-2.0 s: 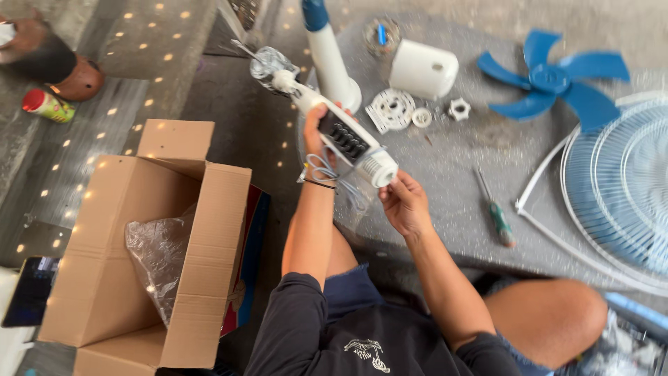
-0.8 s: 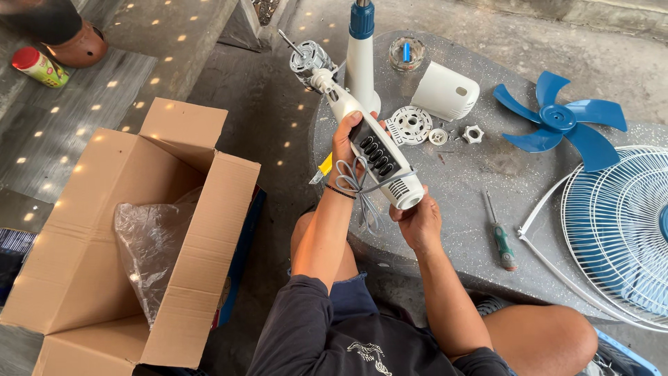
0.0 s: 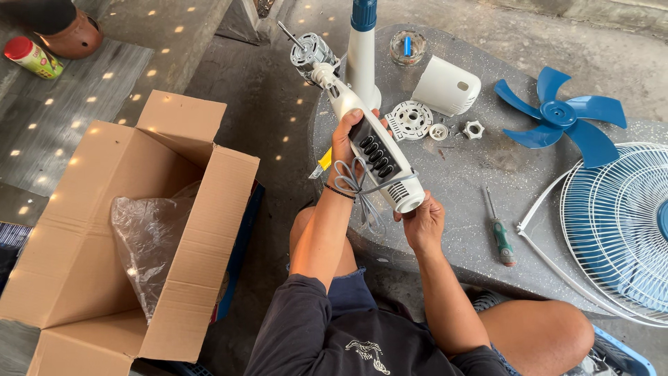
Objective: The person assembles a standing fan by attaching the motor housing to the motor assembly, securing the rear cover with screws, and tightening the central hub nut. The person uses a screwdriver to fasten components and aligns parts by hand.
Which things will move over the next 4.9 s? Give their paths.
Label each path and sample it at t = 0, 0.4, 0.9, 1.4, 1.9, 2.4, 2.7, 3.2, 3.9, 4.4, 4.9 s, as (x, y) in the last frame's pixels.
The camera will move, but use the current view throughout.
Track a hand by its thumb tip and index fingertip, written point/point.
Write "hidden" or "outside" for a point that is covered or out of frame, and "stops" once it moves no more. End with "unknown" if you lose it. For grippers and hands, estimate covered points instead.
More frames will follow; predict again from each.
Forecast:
white fan neck with motor and control buttons: (357, 123) (357, 124) (354, 122) (353, 123) (353, 124) (356, 125) (357, 125) (356, 127) (354, 131) (364, 155) (428, 192)
left hand: (358, 112)/(376, 112) (357, 113)/(373, 114) (354, 113)/(370, 113) (353, 112)/(370, 112) (354, 113)/(370, 113) (356, 114)/(371, 114) (357, 115)/(371, 114) (354, 115)/(365, 113) (351, 119)/(364, 118) (382, 178)/(375, 141) (439, 220)/(433, 182)
right hand: (428, 195)/(406, 198) (420, 201)/(413, 197) (422, 199)/(418, 193) (423, 200)/(421, 193) (430, 198)/(418, 192) (427, 197)/(410, 192) (430, 199)/(406, 195) (426, 195)/(403, 194) (422, 195)/(403, 202) (435, 233)/(415, 210) (450, 229)/(444, 199)

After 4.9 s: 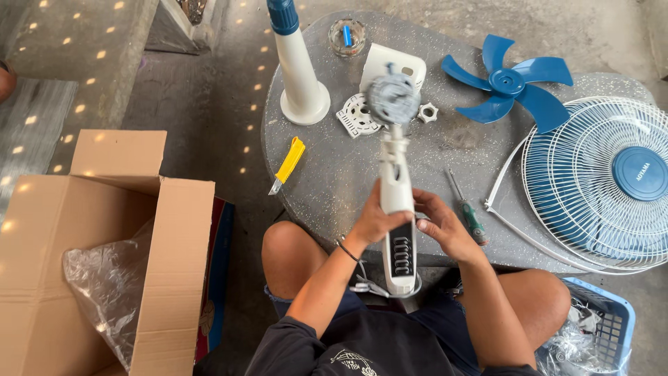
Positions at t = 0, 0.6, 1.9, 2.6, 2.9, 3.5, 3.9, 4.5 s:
white fan neck with motor and control buttons: (396, 188) (450, 187) (497, 187) (426, 190) (423, 185) stops
left hand: (410, 215)/(399, 177) (438, 226)/(421, 171) (360, 218)/(351, 183) (282, 207)/(262, 183) (286, 208)/(268, 186) (328, 207)/(314, 180) (334, 195)/(315, 161) (310, 195)/(309, 188)
right hand: (421, 224)/(412, 192) (435, 192)/(442, 180) (482, 184)/(501, 175) (411, 201)/(403, 164) (413, 195)/(404, 164) (414, 198)/(405, 166) (409, 198)/(413, 164) (438, 124)/(437, 114)

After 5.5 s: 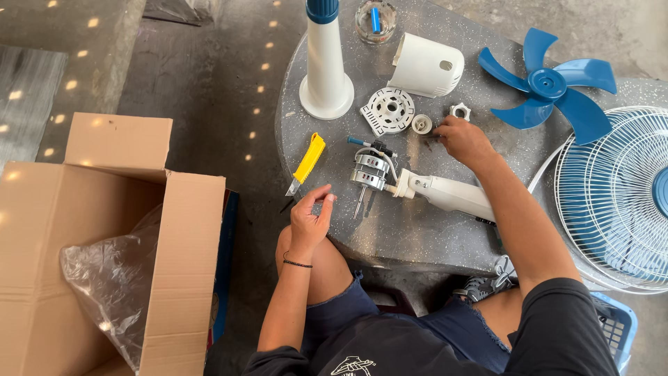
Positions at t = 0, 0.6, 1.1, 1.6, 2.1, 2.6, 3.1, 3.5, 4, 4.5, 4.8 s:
white fan neck with motor and control buttons: (445, 193) (445, 193) (445, 193) (445, 193) (445, 193) (445, 193) (445, 193) (444, 189) (455, 198) (469, 220) (471, 224)
white vented motor housing: (427, 66) (427, 66) (427, 66) (419, 66) (431, 74) (483, 216) (333, 201) (268, 181) (279, 172) (287, 166) (294, 168)
left hand: (330, 197)/(328, 186) (329, 195)/(326, 184) (385, 107)/(378, 74) (405, 74)/(392, 63) (382, 102)/(385, 95) (438, 246)/(425, 212) (321, 236)/(316, 198) (244, 203)/(275, 180) (258, 192)/(285, 170) (281, 211)/(289, 171) (290, 215)/(295, 172)
right hand: (440, 142)/(435, 135) (483, 133)/(481, 122) (549, 192)/(553, 185) (547, 193)/(553, 189) (543, 193)/(555, 185) (503, 245)/(528, 182) (447, 243)/(459, 187) (425, 205)/(425, 164) (436, 204)/(435, 176) (451, 224)/(451, 196) (452, 224)/(447, 200)

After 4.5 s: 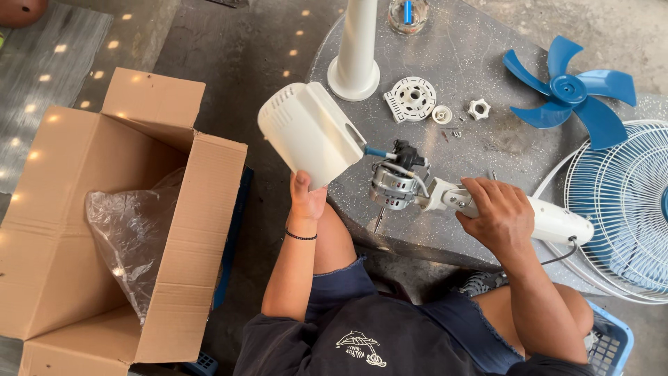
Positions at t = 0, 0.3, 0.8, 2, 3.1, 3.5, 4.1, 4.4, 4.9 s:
white fan neck with motor and control buttons: (479, 205) (480, 208) (478, 211) (480, 215) (479, 216) (478, 216) (464, 221) (474, 220) (482, 216)
white vented motor housing: (311, 134) (318, 137) (325, 138) (372, 156) (366, 165) (364, 169) (413, 189) (420, 203) (415, 188)
left hand: (300, 177)/(311, 145) (308, 182)/(316, 146) (291, 155)/(330, 139) (349, 190)/(358, 160) (342, 202)/(352, 166) (341, 204)/(350, 167) (415, 238)/(387, 166) (412, 249)/(395, 175) (395, 225)/(389, 170)
right hand: (461, 209)/(464, 180) (461, 209)/(460, 183) (458, 217)/(455, 181) (454, 222)/(450, 183) (453, 223)/(448, 185) (448, 221)/(445, 184) (443, 227)/(453, 198) (451, 223)/(464, 195) (459, 219)/(463, 188)

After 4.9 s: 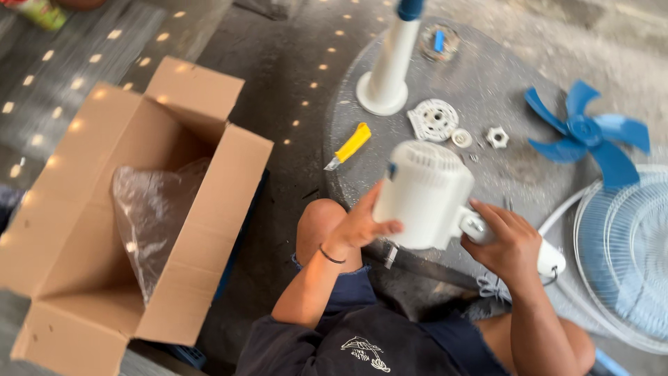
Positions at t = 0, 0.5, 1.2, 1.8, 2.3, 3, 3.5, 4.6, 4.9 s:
white fan neck with motor and control buttons: (488, 232) (482, 230) (443, 250) (439, 253) (435, 261) (418, 250) stops
white vented motor housing: (424, 195) (382, 193) (399, 182) (414, 192) (439, 203) (406, 194) stops
left hand: (401, 230)/(402, 179) (361, 217)/(369, 178) (365, 192)/(393, 170) (387, 205)/(392, 162) (418, 213)/(421, 183) (379, 204)/(406, 195) (377, 205)/(407, 199) (383, 208)/(409, 195) (378, 206)/(405, 193)
right hand: (466, 233)/(472, 201) (458, 235)/(461, 196) (440, 271)/(423, 244) (430, 269)/(420, 241) (427, 272)/(418, 243) (408, 252)/(417, 230) (408, 251)/(421, 227) (434, 140)/(462, 102) (421, 142)/(442, 109)

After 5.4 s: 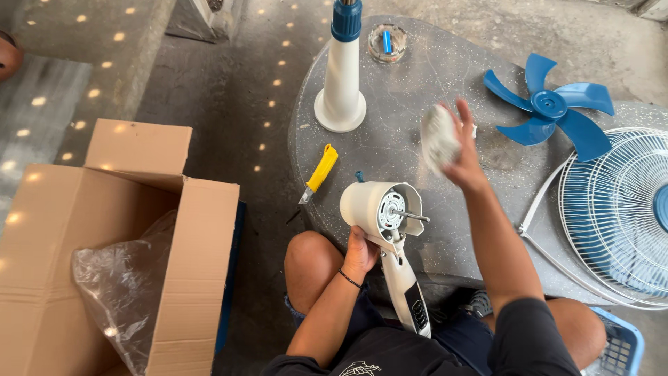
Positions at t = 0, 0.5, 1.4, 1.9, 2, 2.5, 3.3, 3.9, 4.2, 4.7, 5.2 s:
white fan neck with motor and control buttons: (395, 261) (399, 264) (397, 263) (397, 266) (398, 266) (397, 267) (403, 271) (410, 269) (415, 271) stops
white vented motor housing: (376, 209) (379, 209) (378, 210) (377, 211) (376, 211) (374, 212) (383, 215) (399, 214) (413, 216) (411, 218) (407, 222)
white perforated round motor cover plate: (439, 139) (457, 220) (412, 218) (413, 219) (412, 219) (416, 216) (423, 217) (439, 211) (455, 217) (449, 221) (445, 225)
left hand: (352, 230)/(373, 208) (356, 232)/(371, 208) (363, 230)/(374, 209) (358, 231)/(372, 207) (357, 232)/(371, 207) (359, 236)/(372, 215) (385, 239)/(369, 212) (406, 237)/(362, 206) (421, 241)/(374, 204) (427, 242)/(378, 192) (416, 248)/(375, 194)
right hand: (433, 165)/(449, 103) (451, 257)/(469, 188) (424, 251)/(407, 188) (425, 252)/(428, 179) (420, 254)/(436, 178) (392, 247)/(439, 191) (407, 257)/(435, 195) (449, 246)/(439, 192) (454, 250)/(445, 208) (453, 255)/(440, 214) (444, 263)/(444, 207)

